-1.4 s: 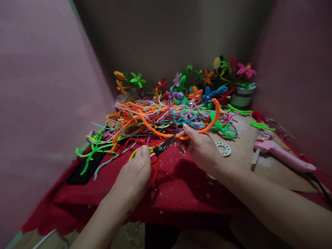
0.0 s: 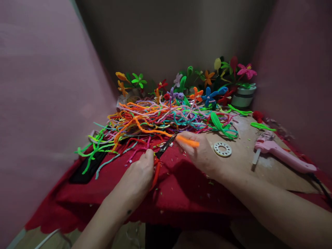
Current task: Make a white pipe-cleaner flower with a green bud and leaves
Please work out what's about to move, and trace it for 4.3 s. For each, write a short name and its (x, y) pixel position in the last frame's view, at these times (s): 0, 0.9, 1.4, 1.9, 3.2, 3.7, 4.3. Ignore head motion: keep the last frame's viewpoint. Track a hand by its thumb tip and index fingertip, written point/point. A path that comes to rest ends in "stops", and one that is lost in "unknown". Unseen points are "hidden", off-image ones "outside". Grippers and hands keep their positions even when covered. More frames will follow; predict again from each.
orange pipe cleaner: (174, 136) (172, 139) (173, 140) (173, 140) (172, 118) (158, 115) (162, 114)
scissors with red and yellow handles: (159, 154) (155, 150) (156, 151) (156, 151) (169, 153) stops
left hand: (147, 166)/(153, 164) (145, 163)/(148, 161) (142, 164)/(146, 162) (141, 163)/(147, 163) (171, 115)/(171, 121) (156, 112)/(158, 115) (175, 122)/(178, 124)
right hand: (178, 140)/(181, 150) (178, 142)/(175, 145) (179, 144)/(189, 151) (180, 144)/(184, 151) (189, 120)/(187, 127) (191, 116)/(188, 125) (186, 123)/(182, 131)

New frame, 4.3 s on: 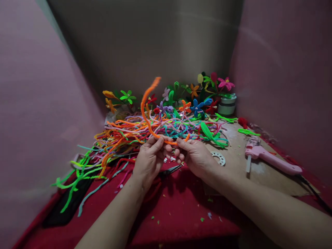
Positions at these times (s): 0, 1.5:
left hand: (166, 139)/(170, 141) (163, 139)/(162, 140)
right hand: (177, 139)/(174, 148) (172, 152)/(168, 155)

